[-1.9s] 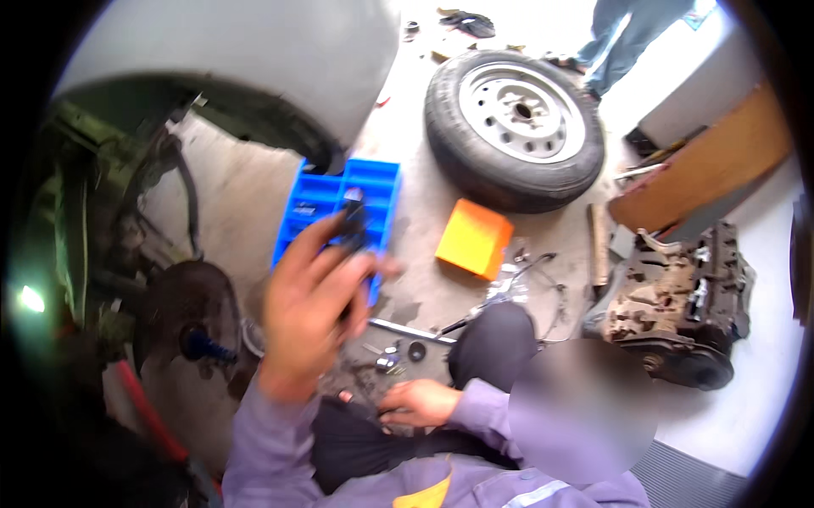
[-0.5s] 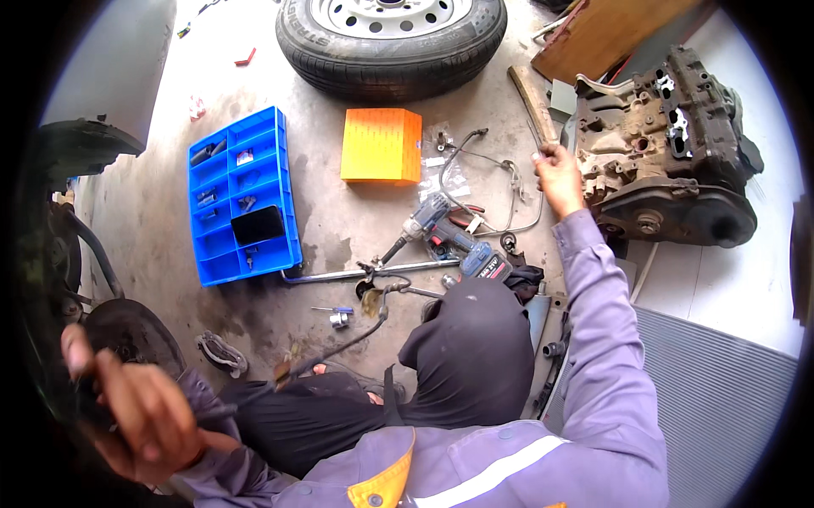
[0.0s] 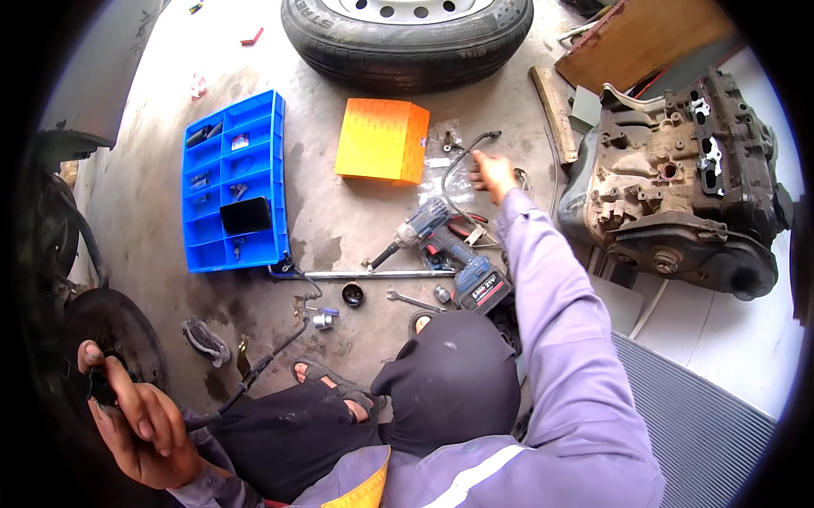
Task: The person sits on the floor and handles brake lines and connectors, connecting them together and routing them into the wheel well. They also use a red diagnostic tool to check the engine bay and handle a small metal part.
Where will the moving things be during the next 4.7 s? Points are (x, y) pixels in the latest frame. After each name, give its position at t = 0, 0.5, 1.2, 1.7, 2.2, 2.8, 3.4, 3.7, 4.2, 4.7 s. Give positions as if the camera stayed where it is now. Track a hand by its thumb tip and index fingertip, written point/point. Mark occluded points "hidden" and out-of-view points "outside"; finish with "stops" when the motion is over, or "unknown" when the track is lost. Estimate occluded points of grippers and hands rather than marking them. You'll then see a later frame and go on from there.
black sensor cable with brass brackets: (258, 367) (215, 369) (58, 287) (90, 317) hidden (61, 326) hidden hidden (60, 275) (78, 259)
worn grey sensor cable: (468, 184) (515, 105) (144, 49) (172, 93) (189, 136) (212, 117) (248, 143) (243, 134) (230, 105) (256, 101)
left hand: (95, 404)/(87, 340) (42, 287)/(56, 198) unknown
right hand: (471, 151)/(473, 159) (506, 126)/(508, 104) (82, 80)/(122, 61) (108, 153)/(117, 121) (97, 197)/(82, 174) (106, 204)/(76, 167) (105, 193)/(67, 181) (105, 199)/(78, 182) (103, 214)/(98, 188) (103, 193)/(108, 166)

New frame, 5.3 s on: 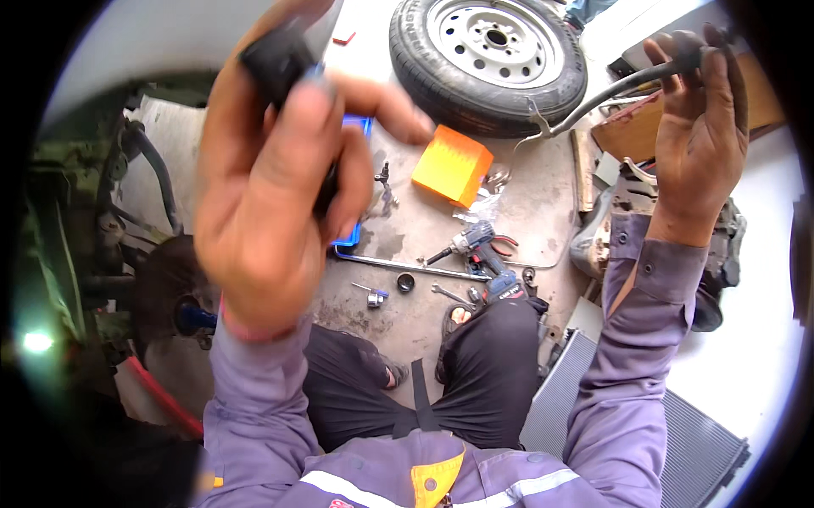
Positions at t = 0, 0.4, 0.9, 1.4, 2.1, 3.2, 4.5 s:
black sensor cable with brass brackets: (326, 190) hidden hidden (568, 420) hidden hidden hidden
worn grey sensor cable: (598, 102) (587, 188) (563, 199) (538, 209) stops
right hand: (713, 74)/(695, 39) (640, 171)/(640, 167) outside/(698, 396) (626, 400)/(602, 425) unknown

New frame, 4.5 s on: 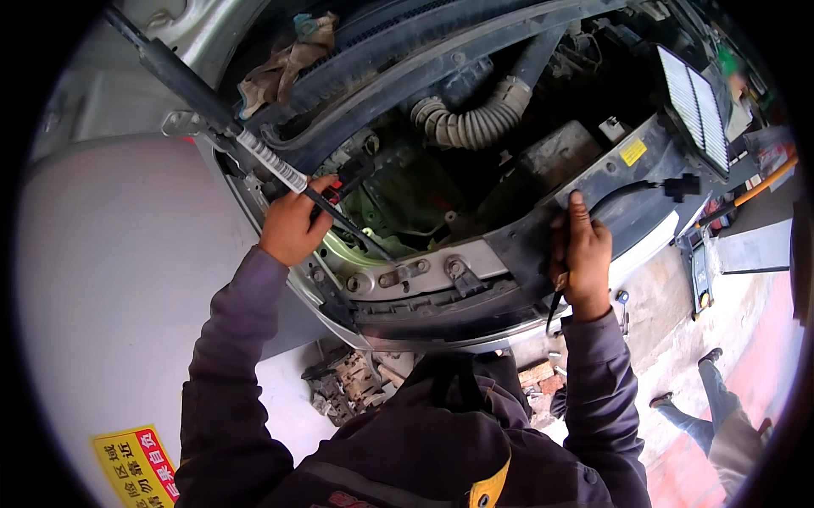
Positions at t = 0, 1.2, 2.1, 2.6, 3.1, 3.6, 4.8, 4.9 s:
black sensor cable with brass brackets: (588, 218) (584, 217) (677, 346) (635, 496) (334, 458) (315, 426) (242, 284) (247, 247)
black and red work light: (346, 182) (441, 139) (440, 129) (262, 287) (283, 421) (247, 393) (216, 311) (222, 278)
left hand: (325, 207)/(330, 177) (419, 155)/(425, 123) (440, 145)/(439, 113) (260, 303)/(265, 271) (301, 437)/(300, 421) (248, 396)/(256, 390) (219, 321)/(221, 310) (224, 288)/(225, 278)
right hand: (572, 194)/(553, 226) (572, 190)/(557, 219) (741, 71)/(730, 127) unknown

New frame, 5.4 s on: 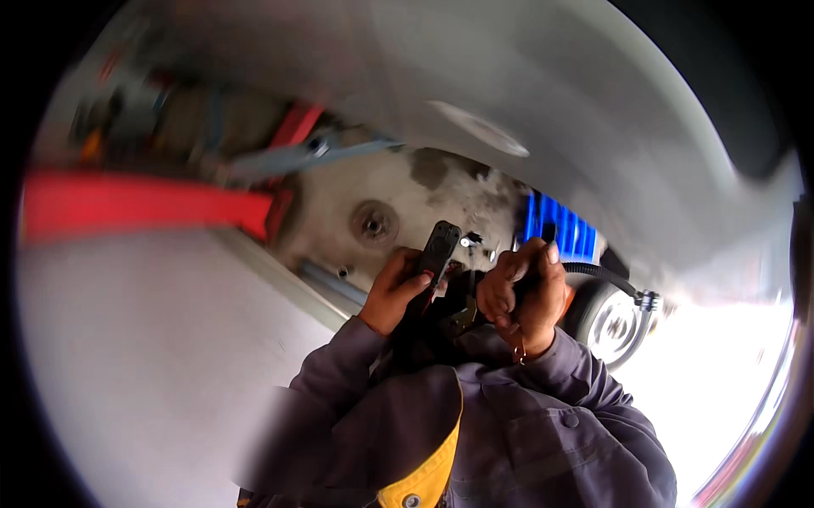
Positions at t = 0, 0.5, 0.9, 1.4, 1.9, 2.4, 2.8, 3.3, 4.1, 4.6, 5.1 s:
black sensor cable with brass brackets: (553, 267) (522, 407) (495, 394) (493, 342) (478, 313) (466, 292) (469, 298) stops
black and red work light: (435, 260) (450, 306) (466, 295) (494, 258) (508, 269) (495, 277) (479, 289) (470, 274) stops
left hand: (426, 276)/(429, 259) (443, 304)/(445, 301) (461, 293)/(460, 290) (492, 257)/(491, 255) (511, 268)/(512, 267) (494, 275)/(496, 273) (473, 289)/(478, 286) (470, 265)/(475, 261) (467, 275)/(471, 274) (468, 273)/(472, 271) (451, 285)/(457, 285)
right hand: (557, 247)/(519, 267) (554, 424)/(548, 411) (515, 409)/(511, 401) (526, 355)/(522, 350) (489, 327)/(486, 321) (461, 304)/(456, 301) (470, 290)/(472, 288) (471, 269)/(463, 274) (505, 291)/(509, 287) (508, 283)/(515, 282) (449, 301)/(455, 302)

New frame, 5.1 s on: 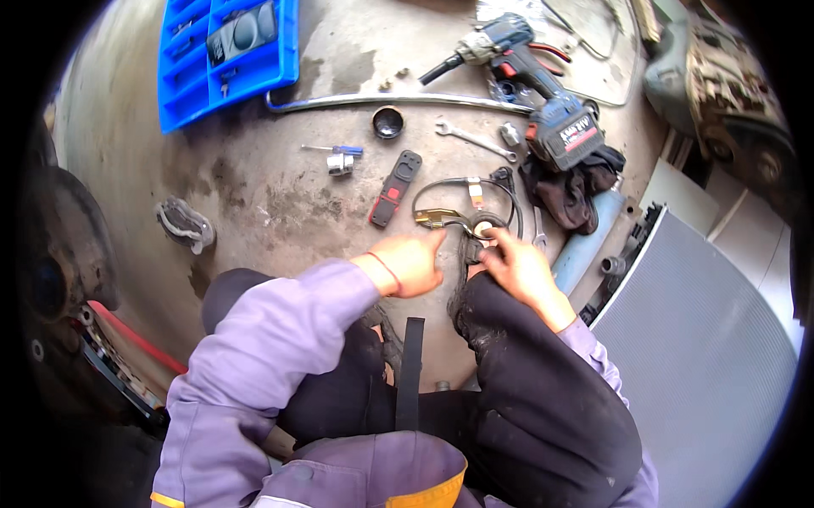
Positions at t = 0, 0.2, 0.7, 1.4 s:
left hand: (438, 272)/(441, 235) (437, 280)/(445, 239) (443, 156)/(437, 127) (447, 220)/(444, 197)
right hand: (486, 258)/(490, 233) (492, 257)/(494, 233) (552, 225)/(555, 213) (533, 95)/(543, 74)

